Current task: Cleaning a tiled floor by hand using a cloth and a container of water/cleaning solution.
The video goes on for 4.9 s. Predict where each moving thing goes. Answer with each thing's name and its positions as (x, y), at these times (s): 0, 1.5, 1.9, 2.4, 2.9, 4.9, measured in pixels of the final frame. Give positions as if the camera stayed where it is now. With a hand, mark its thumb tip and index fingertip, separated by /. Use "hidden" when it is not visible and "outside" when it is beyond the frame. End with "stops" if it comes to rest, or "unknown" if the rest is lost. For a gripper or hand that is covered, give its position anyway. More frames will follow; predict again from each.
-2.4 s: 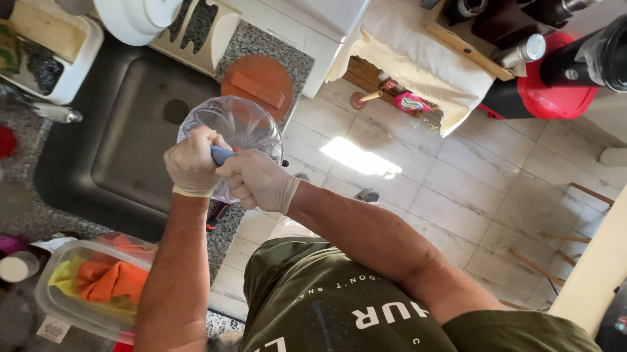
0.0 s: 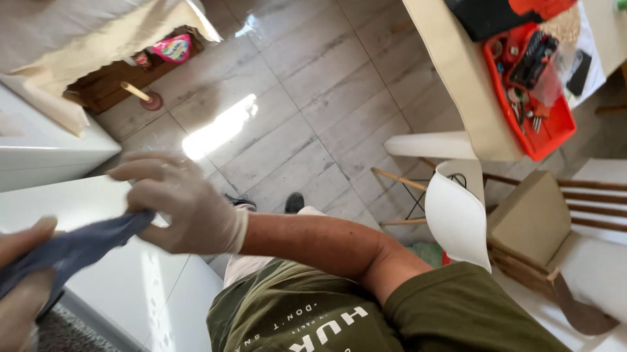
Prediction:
blue cloth: (73, 249) (329, 159) (340, 159) (325, 130) (300, 44) (227, 3)
left hand: (56, 261)/(56, 222) (292, 174)/(298, 155) (304, 178)/(303, 161) (263, 145)/(268, 138) (240, 67)/(246, 61) (238, 105)/(238, 110)
right hand: (131, 209)/(136, 210) (372, 141)/(366, 137) (373, 147)/(374, 140) (378, 123)/(382, 117) (353, 51)/(351, 43) outside

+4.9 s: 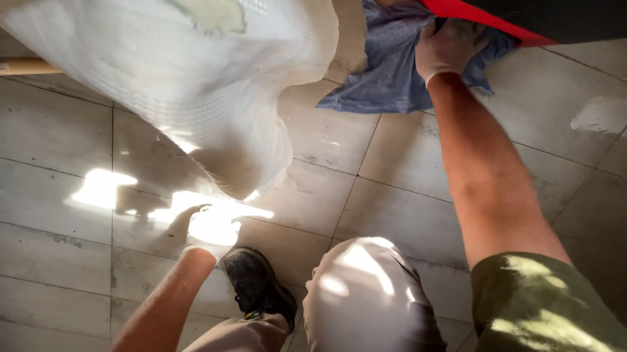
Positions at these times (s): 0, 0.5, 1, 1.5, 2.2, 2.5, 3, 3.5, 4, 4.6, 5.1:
blue cloth: (407, 64) (376, 61) (357, 81) (365, 117) (345, 140) (331, 146) (383, 150) (385, 172) (321, 176) (298, 198) (292, 196)
left hand: (232, 226)/(228, 223) (251, 218)/(242, 217) (256, 223)/(246, 224) (260, 221)/(255, 221) (269, 215)/(262, 209) (291, 209)/(294, 193) (324, 213)/(338, 197) (323, 184)/(340, 173) (268, 186)/(254, 157) (312, 242)/(303, 228) (271, 204)/(271, 202)
right hand: (430, 26)/(452, 25) (325, 73)/(335, 29) (294, 135)/(295, 102) (361, 163)/(356, 123) (309, 187)/(314, 153) (331, 164)/(337, 129) (422, 168)/(441, 141) (376, 223)/(402, 218) (313, 215)/(315, 212) (314, 216)/(314, 207) (304, 227)/(285, 211)

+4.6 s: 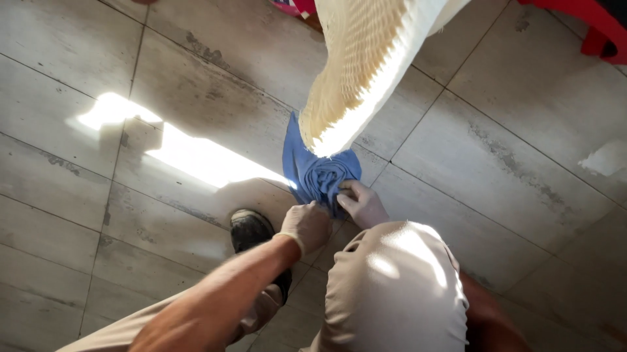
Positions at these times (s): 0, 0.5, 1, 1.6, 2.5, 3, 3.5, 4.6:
blue cloth: (321, 174) (317, 170) (352, 176) (400, 146) outside hidden hidden hidden
left hand: (324, 221)/(318, 206) (292, 174)/(292, 172) (355, 205)/(356, 203) (329, 175)/(328, 178) outside unknown
right hand: (336, 196)/(337, 187) (322, 206)/(309, 185) (351, 220)/(349, 180) (389, 164)/(405, 136) outside unknown

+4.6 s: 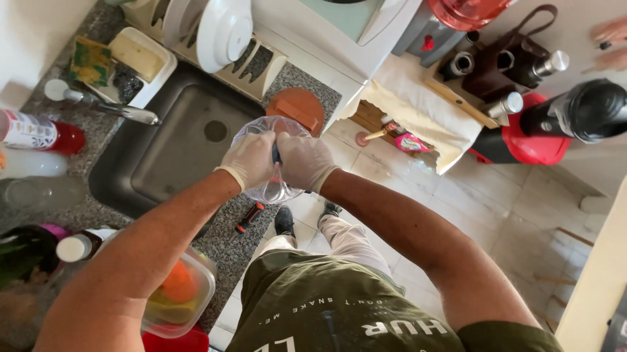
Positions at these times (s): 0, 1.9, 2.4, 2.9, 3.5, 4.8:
blue cloth: (276, 153) (239, 188) (255, 182) (271, 177) (278, 167) (223, 163)
left hand: (276, 163)/(270, 151) (226, 216)/(232, 206) (261, 172)/(258, 167) (273, 160)/(271, 160) (274, 149)/(274, 151) (219, 167)/(208, 166)
right hand: (276, 166)/(286, 153) (255, 166)/(253, 172) (267, 169)/(270, 169) (264, 192)/(271, 191) (264, 184)/(268, 189) (301, 161)/(319, 157)

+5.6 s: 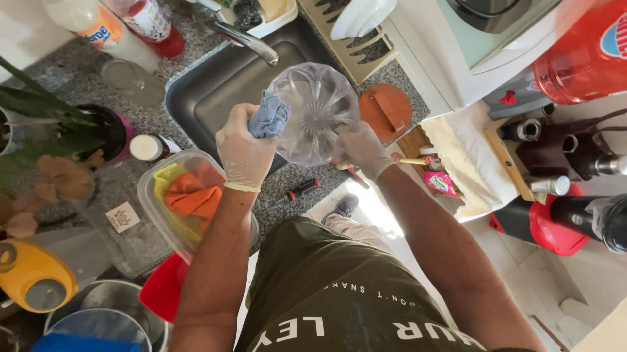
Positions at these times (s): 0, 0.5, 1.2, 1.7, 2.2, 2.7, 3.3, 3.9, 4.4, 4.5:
blue cloth: (268, 115) (234, 122) (208, 124) (208, 125) (224, 132) (312, 152) (433, 249) (481, 299) outside outside
clear fluted bowl: (312, 113) (273, 121) (262, 120) (263, 119) (281, 121) (309, 134) (407, 232) (433, 275) (444, 277) (445, 276)
left hand: (268, 122)/(257, 116) (235, 135)/(222, 121) (218, 126)/(194, 114) (224, 130)/(199, 120) (240, 139)/(215, 123) (306, 167)/(294, 139) (426, 242)/(425, 226) (488, 295)/(485, 288) (575, 341)/(553, 341) outside
right hand: (338, 142)/(340, 135) (308, 137)/(314, 124) (293, 115)/(295, 95) (300, 117)/(300, 98) (317, 141)/(320, 124) (337, 170)/(335, 160) (437, 273)/(433, 259) (452, 315)/(447, 306) stops

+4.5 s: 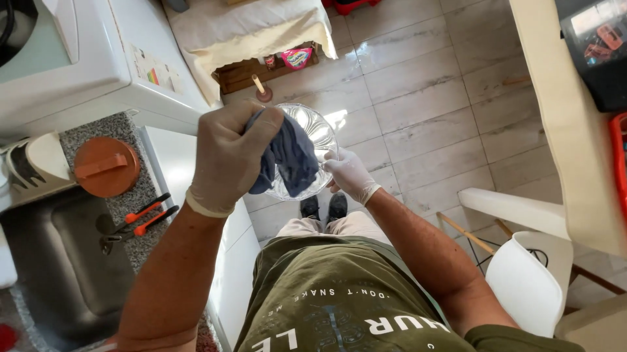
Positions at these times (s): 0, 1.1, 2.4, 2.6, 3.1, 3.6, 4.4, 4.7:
blue cloth: (287, 154) (409, 188) (375, 176) (372, 166) (394, 165) (427, 178) (460, 158) (384, 157)
clear fluted bowl: (298, 150) (370, 169) (382, 166) (386, 174) (396, 180) (406, 186) (429, 179) (440, 173)
left hand: (274, 107)/(272, 138) (389, 176)/(410, 160) (391, 186)/(390, 181) (390, 176)/(384, 172) (428, 176)/(400, 167) (466, 217)/(427, 183) (509, 196)/(494, 152) (439, 161)/(428, 131)
right hand: (327, 165)/(325, 162) (397, 193)/(394, 190) (403, 191)/(404, 194) (407, 195)/(403, 194) (413, 199)/(411, 199) (423, 209)/(418, 206) (444, 205)/(438, 209) (458, 193)/(454, 197)

